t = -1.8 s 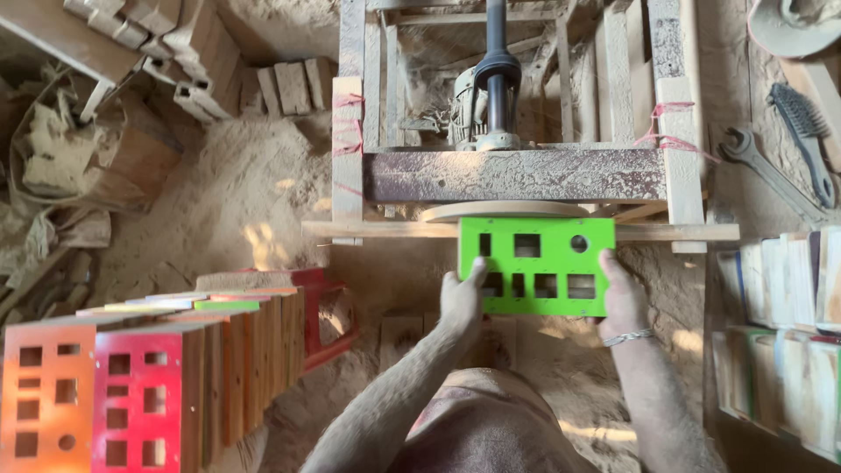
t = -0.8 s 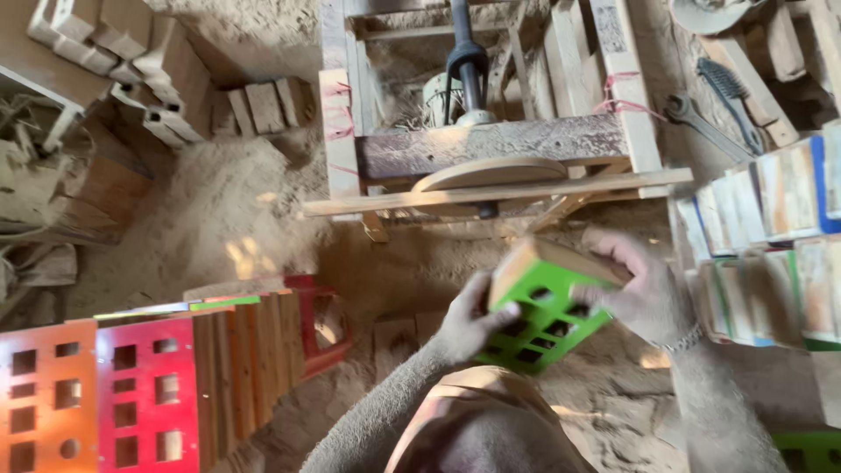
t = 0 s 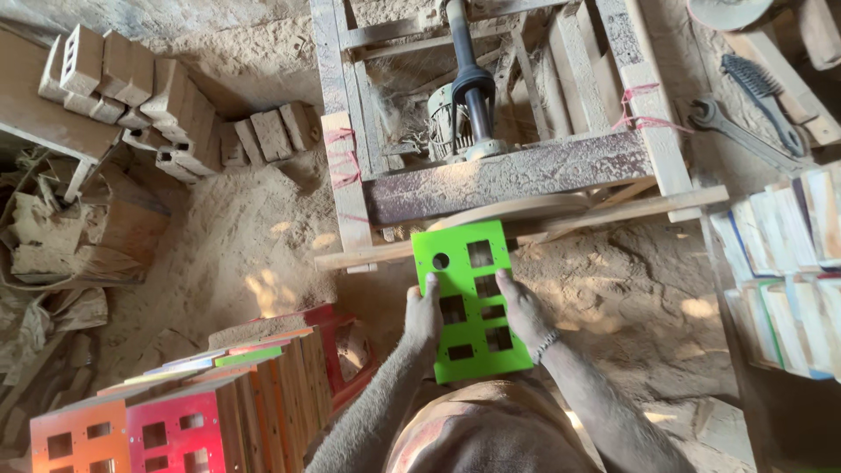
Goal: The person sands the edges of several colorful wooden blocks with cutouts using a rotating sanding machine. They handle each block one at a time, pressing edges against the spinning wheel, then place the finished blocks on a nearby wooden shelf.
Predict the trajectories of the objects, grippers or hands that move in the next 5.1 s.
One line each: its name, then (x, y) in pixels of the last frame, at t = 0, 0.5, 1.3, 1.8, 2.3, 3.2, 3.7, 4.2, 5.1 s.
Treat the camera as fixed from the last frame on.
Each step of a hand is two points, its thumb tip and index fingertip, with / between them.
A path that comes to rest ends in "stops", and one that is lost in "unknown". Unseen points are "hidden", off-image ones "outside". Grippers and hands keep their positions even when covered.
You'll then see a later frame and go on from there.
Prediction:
lime green wooden block with cutouts: (472, 301) (529, 279) (539, 355) (475, 274) (444, 273) (614, 237) (568, 294) (508, 268) (560, 251)
left hand: (430, 272)/(439, 284) (493, 250)/(485, 263) (483, 369)/(484, 317) (433, 294)/(425, 286) (383, 269)/(405, 282) (555, 227)/(548, 248) (534, 326)/(518, 280) (469, 245)/(471, 254) (525, 222)/(521, 238)
right hand: (507, 271)/(499, 274) (566, 250)/(545, 260) (537, 341)/(557, 324) (546, 253)/(523, 259) (506, 245)/(494, 266) (686, 212)/(670, 233) (580, 305)/(601, 260) (543, 251)/(518, 255) (597, 220)/(584, 229)

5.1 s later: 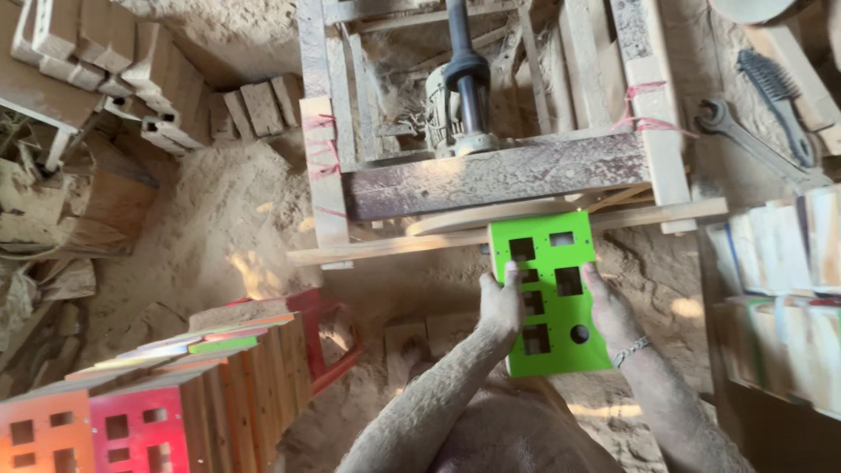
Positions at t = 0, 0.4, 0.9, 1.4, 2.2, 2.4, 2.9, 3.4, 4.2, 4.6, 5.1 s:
lime green wooden block with cutouts: (549, 293) (580, 282) (539, 380) (540, 305) (492, 331) (507, 317) (503, 314) (424, 373) (503, 307) (470, 322) (451, 370)
left hand: (512, 261)/(507, 274) (547, 252)/(525, 262) (492, 394)/(477, 346) (463, 294)/(460, 301) (441, 269)/(446, 281) (443, 278)/(445, 293) (447, 271)/(447, 284) (394, 353)/(387, 314) (449, 329)/(451, 340) (412, 327)/(415, 338) (411, 332)/(374, 310)
right hand: (591, 265)/(578, 266) (618, 271)/(603, 269) (599, 376)/(612, 338) (609, 281)/(594, 274) (558, 342)/(536, 333) (576, 307)/(561, 305) (569, 321)/(555, 335) (446, 366)/(457, 326) (542, 241)/(550, 251) (523, 264)/(551, 265) (508, 347)/(505, 329)

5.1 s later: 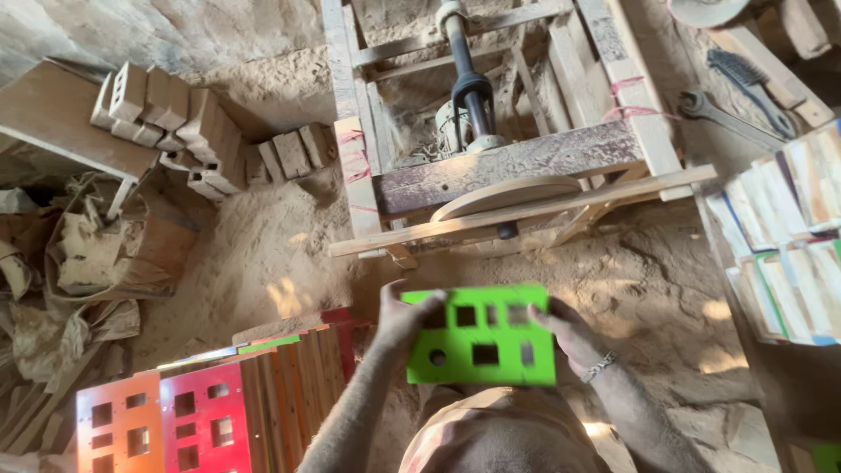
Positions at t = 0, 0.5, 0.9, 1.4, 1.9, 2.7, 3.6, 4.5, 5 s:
lime green wooden block with cutouts: (478, 335) (530, 284) (539, 287) (480, 315) (458, 338) (492, 323) outside outside outside
left hand: (442, 297)/(407, 284) (463, 278)/(463, 279) (467, 278)/(465, 292) (437, 267)/(440, 270) (429, 334)/(424, 317) (437, 332)/(444, 339) outside outside outside
right hand: (530, 312)/(526, 300) (575, 252)/(572, 253) (576, 252)/(582, 250) (525, 325)/(527, 327) (483, 309)/(488, 289) (523, 259)/(532, 263) outside outside outside

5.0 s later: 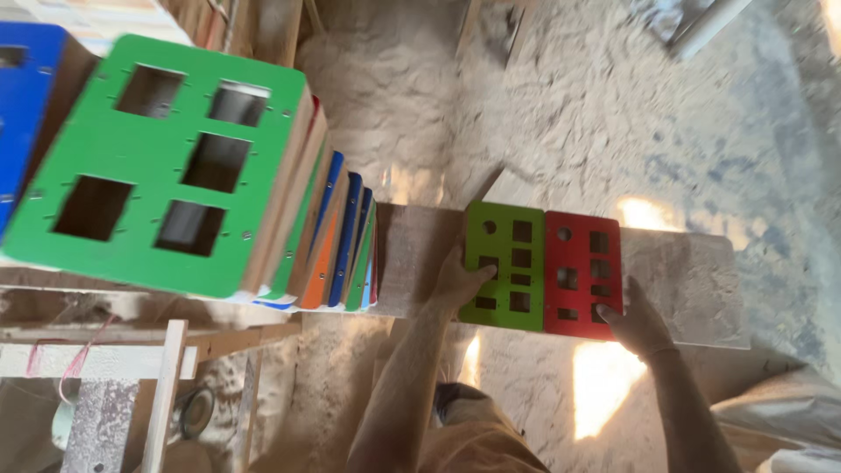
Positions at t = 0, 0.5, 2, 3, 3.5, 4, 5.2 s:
lime green wooden block with cutouts: (505, 265) (370, 289) hidden hidden hidden hidden hidden
left hand: (494, 268)/(471, 244) outside outside outside outside outside outside
right hand: (604, 307)/(623, 275) (306, 427)/(289, 394) outside outside outside (7, 448)/(50, 429) outside

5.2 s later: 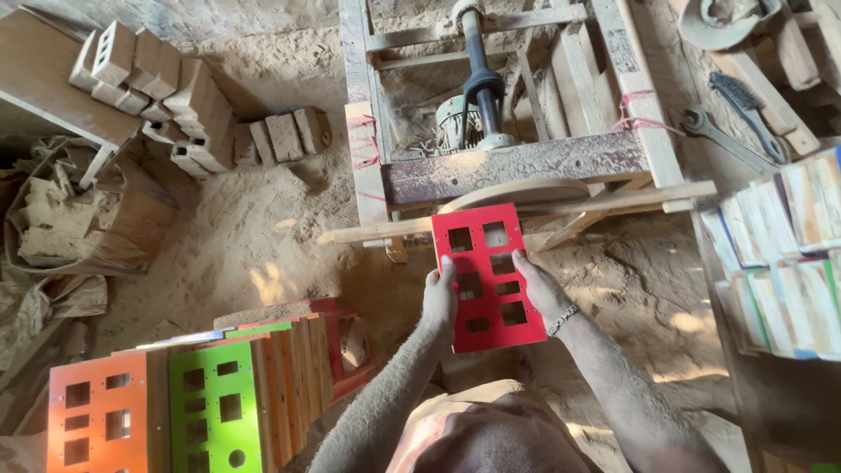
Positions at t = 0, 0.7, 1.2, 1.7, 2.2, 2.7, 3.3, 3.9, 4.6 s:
red wooden block with rectangular cutouts: (489, 277) (534, 299) (603, 264) (566, 333) (500, 252) (467, 257) (545, 274) (633, 237) (551, 295)
left hand: (448, 259)/(456, 268) (495, 270)/(495, 281) (572, 234)/(562, 251) (522, 339)/(523, 299) (457, 257)/(454, 259) (417, 243)/(431, 257) (491, 259)/(492, 273) (581, 215)/(561, 236) (517, 274)/(520, 267)
right hand: (516, 252)/(499, 250) (569, 272)/(561, 281) (640, 242)/(622, 247) (565, 322)/(578, 294) (563, 239)/(544, 243) (527, 239)/(510, 260) (610, 256)/(592, 274) (703, 222)/(690, 238) (572, 265)/(567, 273)

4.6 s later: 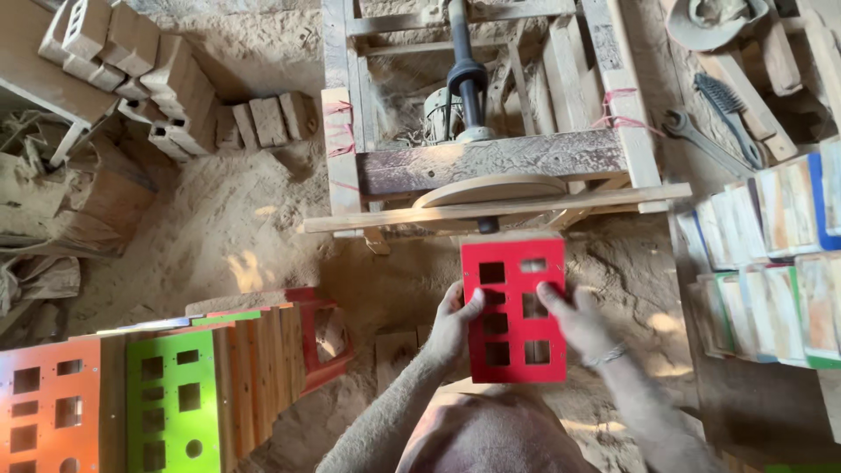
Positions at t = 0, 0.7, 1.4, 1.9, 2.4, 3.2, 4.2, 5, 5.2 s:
red wooden block with rectangular cutouts: (515, 310) (472, 301) (557, 288) (615, 304) (534, 310) (548, 290) (535, 334) (552, 312) (521, 323)
left hand: (478, 289)/(484, 279) (440, 272)/(444, 282) (529, 253)/(522, 268) (592, 307)/(572, 271) (479, 288)/(471, 284) (486, 280)/(483, 294) (482, 336)/(471, 315) (494, 286)/(491, 299) (481, 269)/(476, 282)
right hand: (536, 278)/(534, 285) (504, 271)/(489, 279) (592, 259)/(574, 267) (653, 289)/(639, 275) (598, 290)/(612, 266) (603, 261)/(589, 263) (603, 338)/(595, 321) (613, 295)/(612, 288) (591, 323)/(575, 319)

